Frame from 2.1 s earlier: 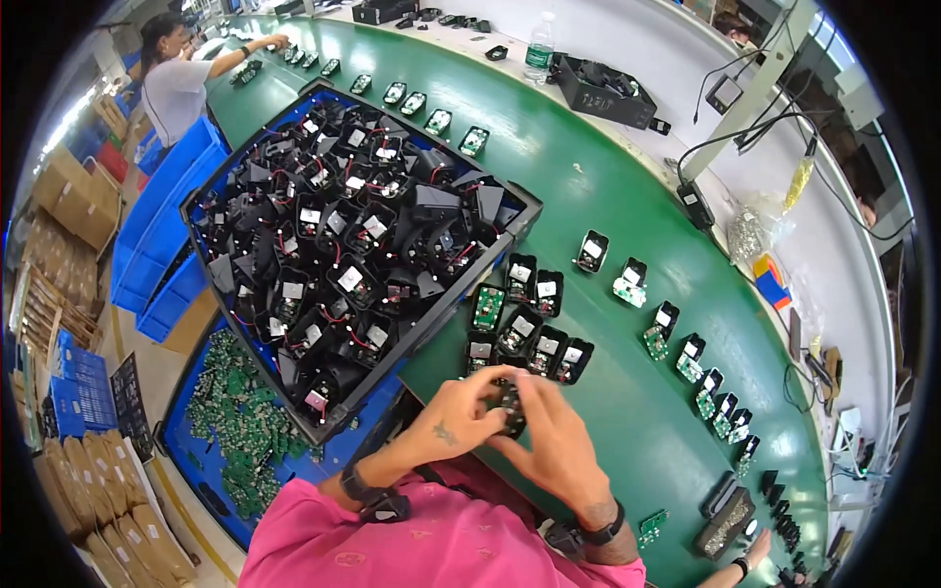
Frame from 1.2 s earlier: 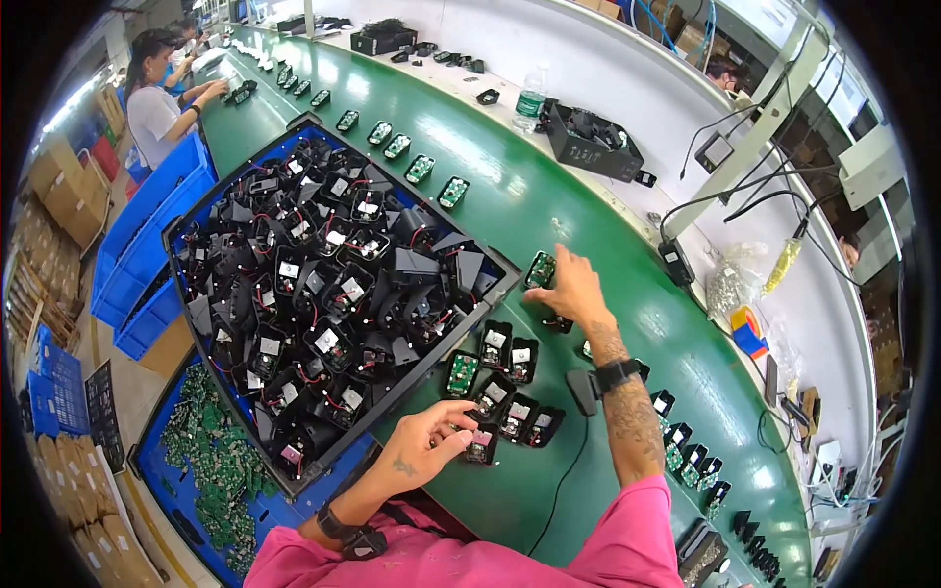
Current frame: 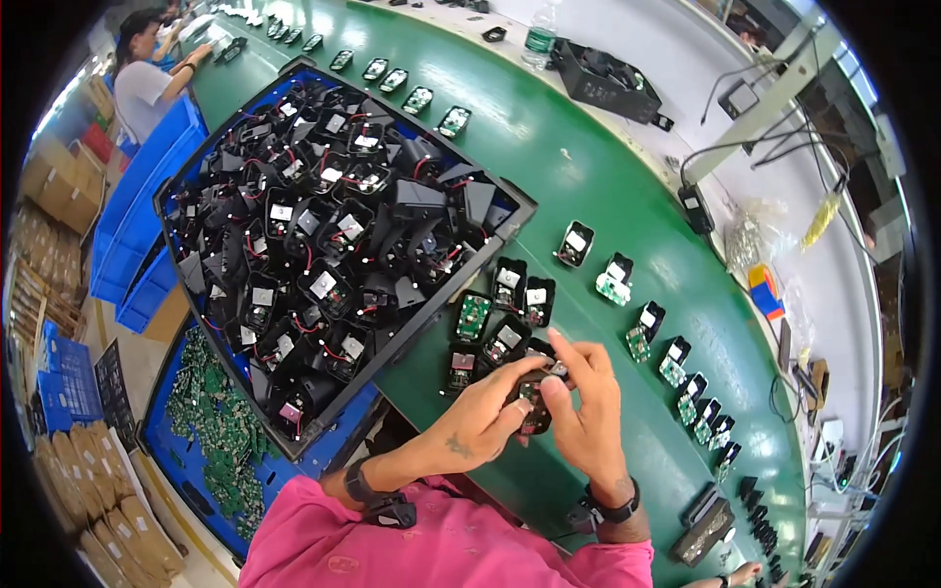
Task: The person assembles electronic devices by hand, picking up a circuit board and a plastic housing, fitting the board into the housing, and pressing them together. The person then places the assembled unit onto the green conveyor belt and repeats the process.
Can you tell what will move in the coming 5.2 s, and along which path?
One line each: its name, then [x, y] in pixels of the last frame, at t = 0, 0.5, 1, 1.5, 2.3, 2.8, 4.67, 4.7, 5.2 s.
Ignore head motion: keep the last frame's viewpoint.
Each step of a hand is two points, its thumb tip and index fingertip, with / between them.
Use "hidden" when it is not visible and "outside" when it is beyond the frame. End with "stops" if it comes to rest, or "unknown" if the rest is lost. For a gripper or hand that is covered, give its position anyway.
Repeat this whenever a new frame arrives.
black housing with green circuit board: [535, 401] [550, 407] [552, 403] [557, 409] [590, 437] [583, 417] [535, 177] [536, 177] [527, 164]
black housing without a board: [573, 244] [573, 244] [573, 244] [573, 244] [573, 244] [573, 244] [573, 244] [573, 244] [542, 197]
left hand: [522, 399]/[538, 355] [528, 395]/[546, 360] [534, 398]/[555, 377] [539, 405]/[564, 370] [536, 444]/[594, 387] [547, 424]/[578, 366] [508, 392]/[527, 357] [508, 393]/[527, 358] [501, 412]/[525, 373]
right hand: [549, 392]/[552, 338] [552, 394]/[553, 360] [567, 391]/[554, 363] [563, 400]/[559, 368] [566, 436]/[593, 394] [568, 422]/[593, 378] [529, 202]/[556, 163] [532, 202]/[559, 162] [557, 256]/[574, 199]

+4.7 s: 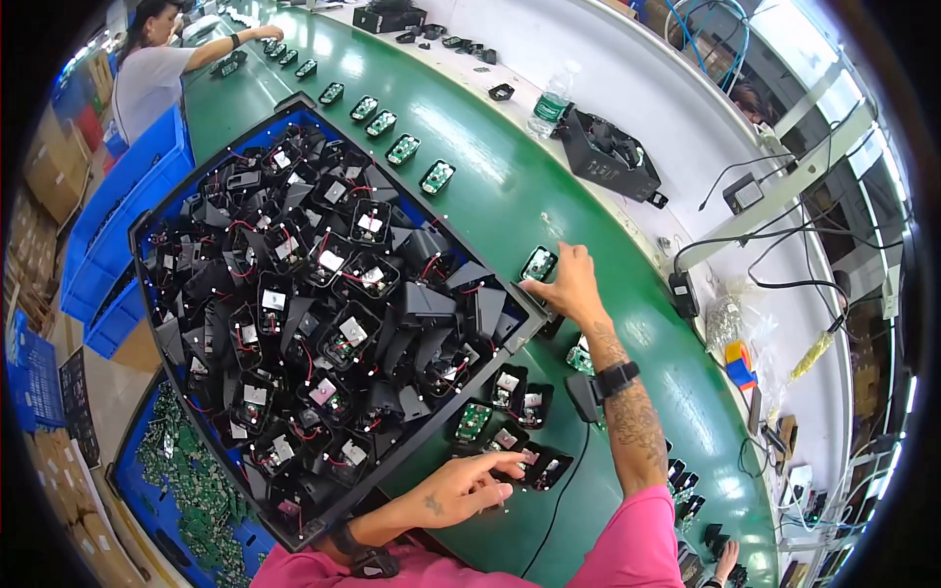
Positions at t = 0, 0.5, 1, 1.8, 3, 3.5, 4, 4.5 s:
black housing without a board: [548, 325] [569, 320] hidden hidden hidden hidden hidden hidden
black housing with green circuit board: [581, 356] [581, 356] [581, 356] [535, 480] [553, 509] [546, 510] [542, 501] [554, 508]
left hand: [507, 490]/[524, 455] [501, 507]/[522, 470] [495, 507]/[513, 474] [538, 512]/[550, 447] [550, 538]/[595, 492] [546, 537]/[589, 503] [563, 521]/[574, 488] [569, 523]/[578, 489]
right hand: [530, 288]/[561, 247] [554, 351]/[576, 295] [585, 371]/[606, 312] [552, 518]/[567, 462] [569, 546]/[571, 545] [563, 543]/[563, 541] [568, 538]/[567, 541] [594, 543]/[585, 548]

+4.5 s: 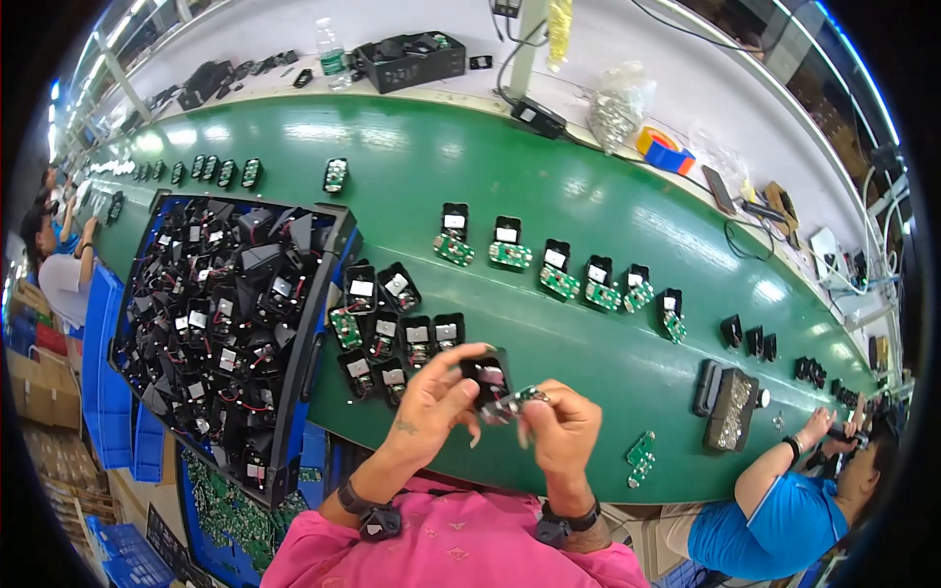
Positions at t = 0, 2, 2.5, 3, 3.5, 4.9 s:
black housing with green circuit board: [490, 382] [465, 379] [413, 324] [362, 197] stops
black housing with green circuit board: [454, 234] [454, 234] [454, 234] [454, 234] [423, 223] [483, 370]
left hand: [475, 387]/[479, 347] [468, 385]/[470, 352] [417, 346]/[412, 309] [398, 379]/[406, 347] [395, 365]/[403, 337] [486, 392]/[489, 331]
right hand: [523, 401]/[521, 411] [484, 375]/[481, 343] [444, 345]/[425, 276] [422, 223]/[421, 175] [468, 214]/[475, 215] [503, 401]/[501, 394]

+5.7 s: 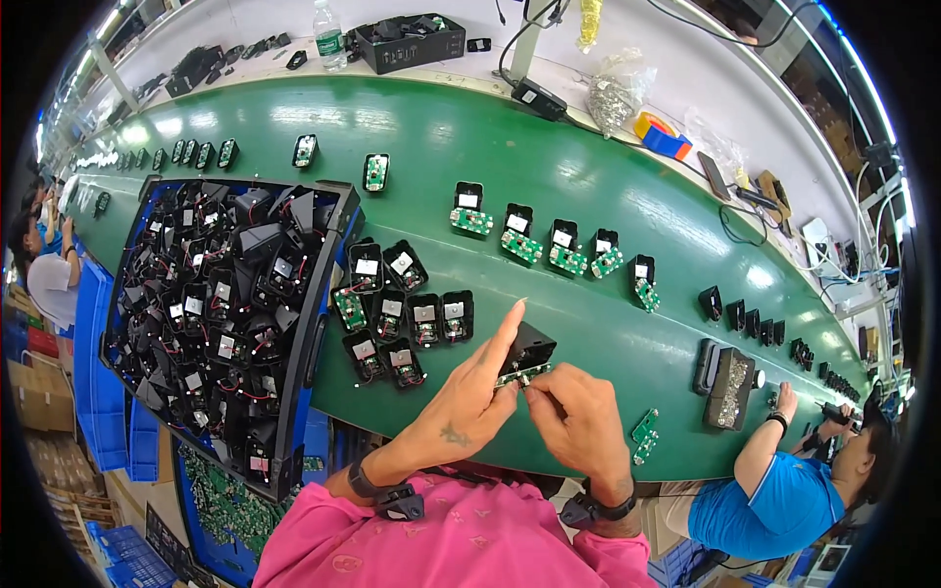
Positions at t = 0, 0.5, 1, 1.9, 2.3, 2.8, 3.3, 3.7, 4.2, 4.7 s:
black housing with green circuit board: [526, 354] [529, 363] [533, 364] [526, 368] [531, 374] [522, 369] [512, 361] [499, 351] [543, 360] [536, 364]
left hand: [510, 387]/[515, 302] [514, 396]/[517, 306] [514, 393]/[517, 304] [515, 404]/[511, 319] [517, 407]/[519, 324] [513, 395]/[526, 323] [488, 362]/[508, 323] [492, 353]/[501, 314] [518, 372]/[534, 328] [522, 368]/[543, 325]
right hand: [534, 393]/[539, 391] [536, 400]/[541, 400] [536, 398]/[543, 400] [536, 401]/[536, 409] [537, 404]/[540, 409] [534, 387]/[536, 393] [535, 375]/[539, 384] [522, 381]/[529, 388] [561, 373]/[564, 397] [541, 376]/[550, 387]

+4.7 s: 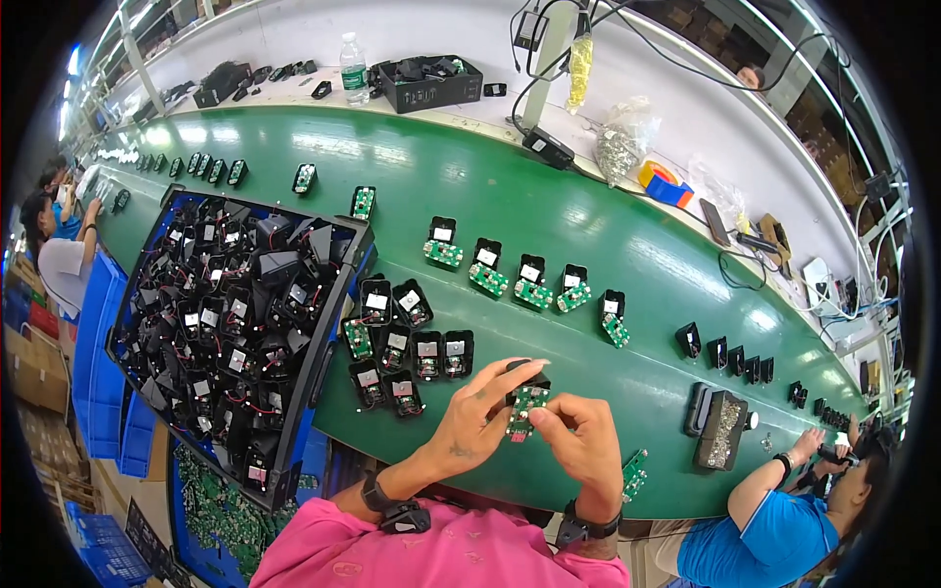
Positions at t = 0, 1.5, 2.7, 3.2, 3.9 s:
black housing with green circuit board: [526, 400] [506, 390] [363, 208] stops
black housing with green circuit board: [443, 243] [443, 243] [443, 243] [432, 233] [449, 365]
left hand: [514, 404]/[536, 365] [498, 396]/[510, 357] [377, 399]/[383, 370] [396, 396]/[404, 372] [443, 392]/[444, 338]
right hand: [532, 412]/[540, 423] [516, 388]/[517, 358] [421, 248]/[419, 183] [437, 255]/[440, 212] [484, 415]/[484, 360]

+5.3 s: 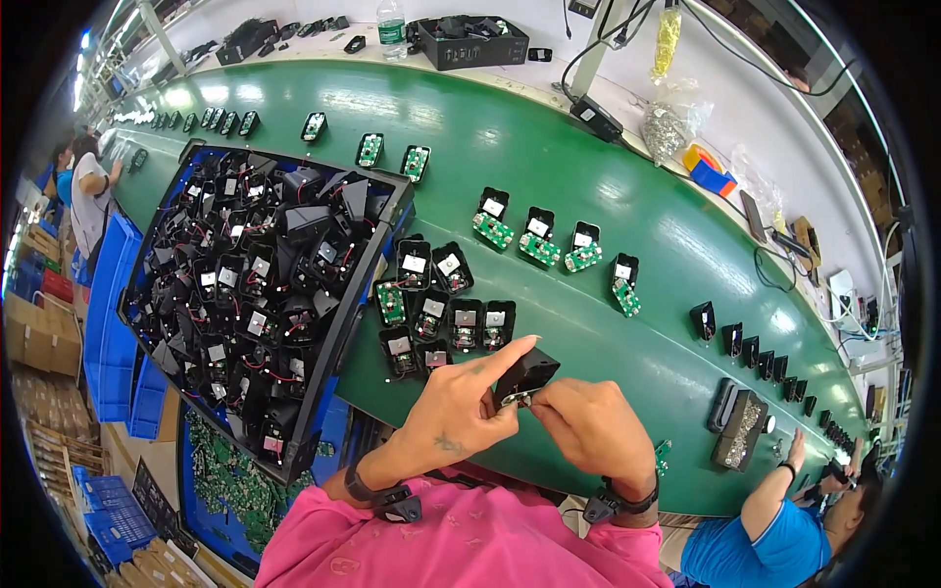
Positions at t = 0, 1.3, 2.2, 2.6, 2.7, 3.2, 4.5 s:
black housing with green circuit board: [525, 376] [523, 368] [545, 386] [543, 387] [543, 386] [541, 380] [594, 337]
left hand: [511, 408]/[533, 335] [515, 375]/[524, 333] [526, 394]/[552, 353] [526, 398]/[551, 355] [527, 393]/[549, 354] [527, 387]/[539, 349] [539, 374]/[530, 324]
right hand: [539, 413]/[544, 410] [542, 392]/[543, 387] [546, 397]/[550, 415] [548, 385]/[559, 403] [548, 382]/[560, 398] [550, 377]/[553, 348] [588, 367]/[607, 284]

